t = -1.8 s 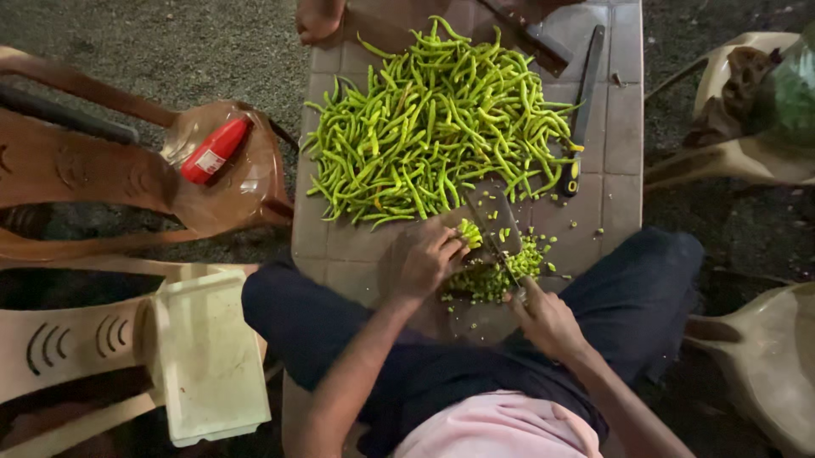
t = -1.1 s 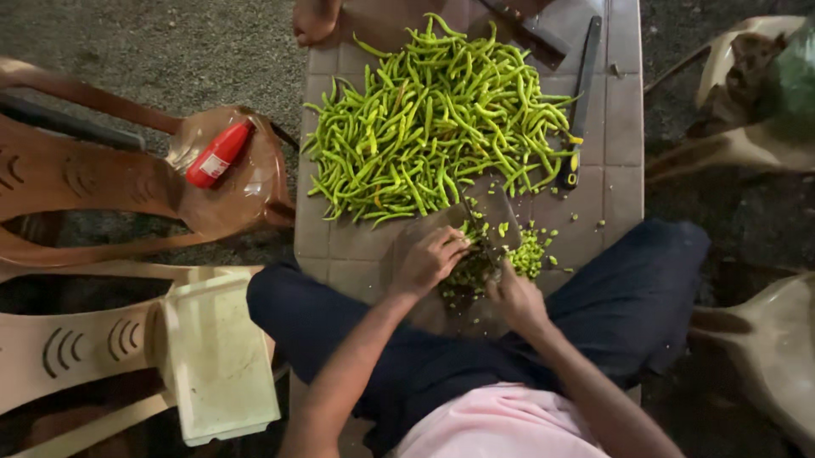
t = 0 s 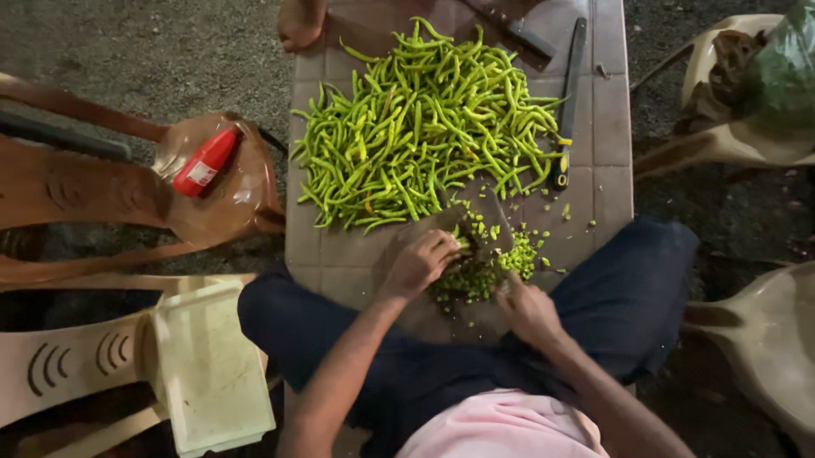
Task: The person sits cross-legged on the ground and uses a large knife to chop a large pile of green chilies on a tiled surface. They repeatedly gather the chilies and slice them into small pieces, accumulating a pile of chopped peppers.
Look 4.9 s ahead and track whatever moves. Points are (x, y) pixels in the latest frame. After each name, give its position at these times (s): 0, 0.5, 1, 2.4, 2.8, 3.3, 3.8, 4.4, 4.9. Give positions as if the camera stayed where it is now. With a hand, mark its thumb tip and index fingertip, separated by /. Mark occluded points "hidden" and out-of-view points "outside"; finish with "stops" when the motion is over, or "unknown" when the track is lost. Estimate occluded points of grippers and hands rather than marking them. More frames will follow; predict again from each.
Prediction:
right hand: (497, 295)/(509, 271) (496, 296)/(508, 271) (498, 301)/(509, 283) (489, 294)/(499, 281) (480, 296)/(493, 279) (496, 291)/(509, 274) (495, 300)/(507, 296) (496, 287)/(507, 273) (500, 302)/(508, 286)

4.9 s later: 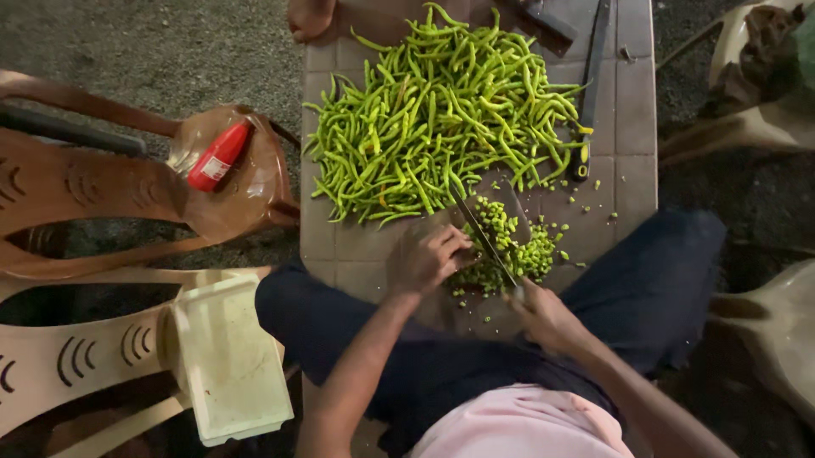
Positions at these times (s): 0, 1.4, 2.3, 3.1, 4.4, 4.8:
long knife with pale handle: (488, 244) (467, 236) (473, 231) (473, 239) (471, 245) (465, 237)
bunch of green chilies: (463, 235) (453, 243) (451, 230) (457, 235) (447, 238) (442, 238)
left hand: (463, 262)/(466, 247) (461, 254)/(454, 250) (448, 246)/(455, 231) (459, 247)/(458, 239) (437, 258)/(447, 243) (447, 248)/(445, 243)
right hand: (512, 300)/(520, 283) (479, 289)/(492, 270) (491, 276)/(501, 255) (480, 283)/(492, 268) (486, 296)/(490, 276) (475, 287)/(486, 267)

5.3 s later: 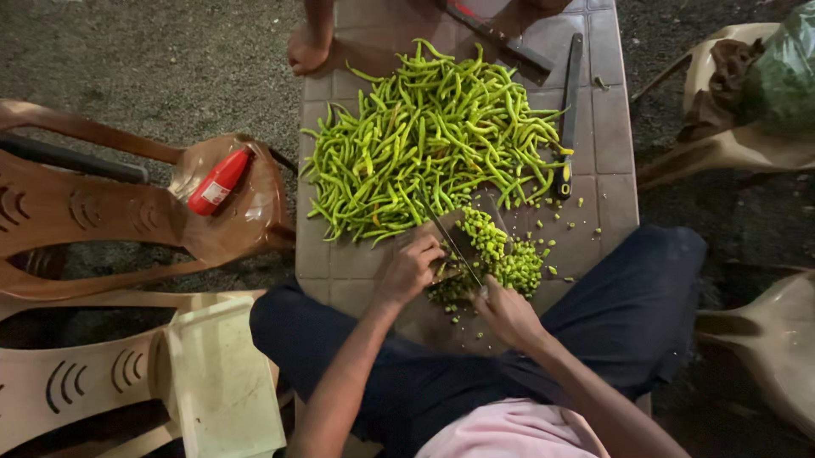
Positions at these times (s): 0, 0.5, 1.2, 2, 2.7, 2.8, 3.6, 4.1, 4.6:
long knife with pale handle: (456, 249) (449, 245) (467, 253) (467, 257) (461, 249) (456, 246) (452, 252) (473, 251) (464, 248)
right hand: (474, 296)/(487, 280) (465, 294)/(478, 273) (487, 305)/(500, 291) (486, 306)/(492, 290) (483, 301)/(494, 280) (478, 299)/(489, 279) (465, 299)/(476, 276) (493, 303)/(504, 282) (485, 301)/(494, 280)

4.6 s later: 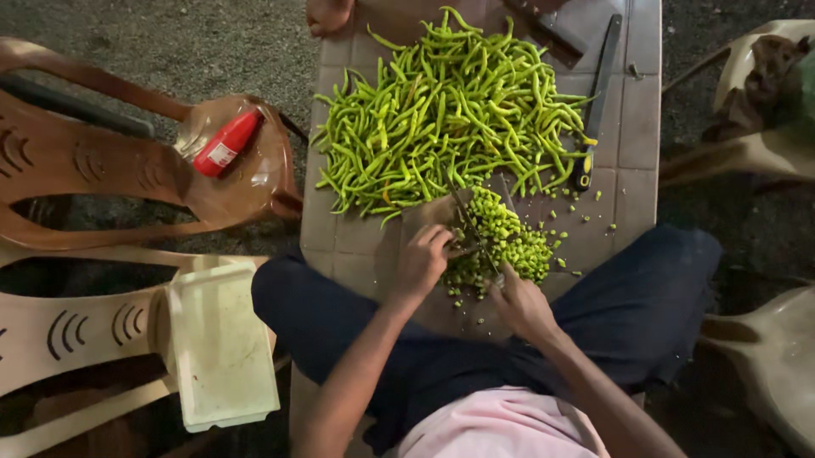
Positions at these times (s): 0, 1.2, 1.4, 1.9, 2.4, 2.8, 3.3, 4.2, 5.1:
long knife with pale handle: (475, 235) (460, 231) (460, 233) (478, 236) (453, 227) (449, 230) (456, 232) (450, 222) (458, 233)
right hand: (492, 290)/(503, 270) (474, 285)/(489, 261) (473, 284)/(487, 269) (486, 286)/(499, 271) (462, 279)/(473, 258) (459, 282)/(473, 258) (468, 284)/(482, 265) (464, 274)/(478, 258) (474, 280)/(486, 265)

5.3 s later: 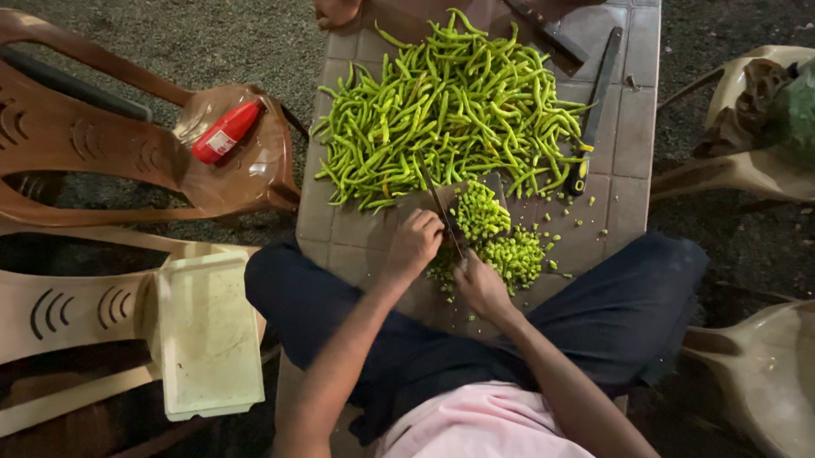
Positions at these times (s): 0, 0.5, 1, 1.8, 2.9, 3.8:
long knife with pale handle: (446, 223) (448, 221) (455, 223) (545, 207) (540, 206) (539, 203)
small wooden cutting board: (452, 211) (452, 211) (452, 211) (452, 211) (478, 225) (472, 228)
pile of chopped chili pieces: (493, 237) (493, 237) (493, 237) (510, 260) (492, 272) (492, 272)
left hand: (441, 236)/(440, 230) (433, 232)/(438, 224) (434, 229)/(433, 224) (503, 264)/(516, 228) (455, 232)/(445, 193) (407, 166)/(405, 143)
right hand: (456, 271)/(468, 254) (464, 273)/(479, 257) (466, 273)/(478, 262) (530, 273)/(534, 268) (529, 268)/(530, 263) (525, 265)/(528, 260)

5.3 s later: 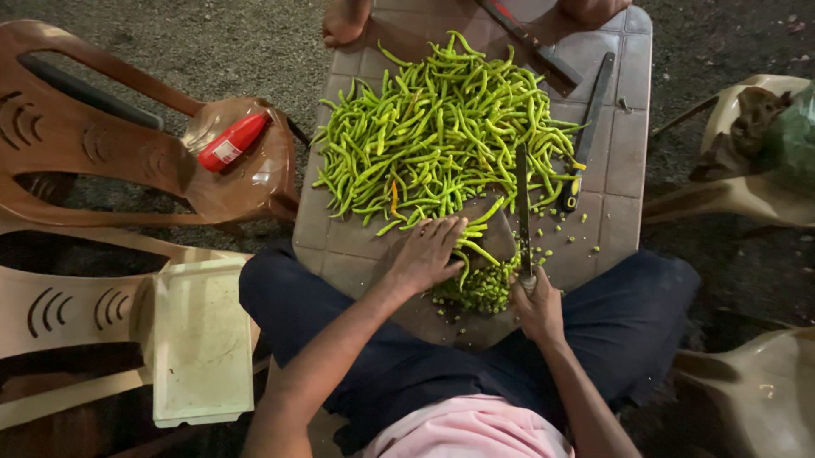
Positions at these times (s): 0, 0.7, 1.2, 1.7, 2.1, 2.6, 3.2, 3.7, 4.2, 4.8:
long knife with pale handle: (523, 214) (516, 204) (488, 190) (478, 173) (443, 194) (507, 227) (505, 268) (497, 254) (499, 262) (504, 261)
left hand: (461, 265)/(462, 217) (464, 258)/(469, 215) (464, 255)/(474, 220) (466, 257)/(473, 223) (469, 255)/(470, 221) (470, 250)/(474, 221) (466, 249)/(475, 230) (460, 252)/(470, 238) (457, 249)/(464, 240) (455, 247)/(464, 236)
right hand: (511, 278)/(517, 273) (498, 270)/(514, 259) (491, 257)/(507, 241) (503, 217)/(507, 196) (489, 231)/(484, 207) (517, 272)/(525, 253) (507, 306)/(521, 290) (499, 295)/(512, 282) (501, 300)/(517, 284) (507, 303)/(519, 286)

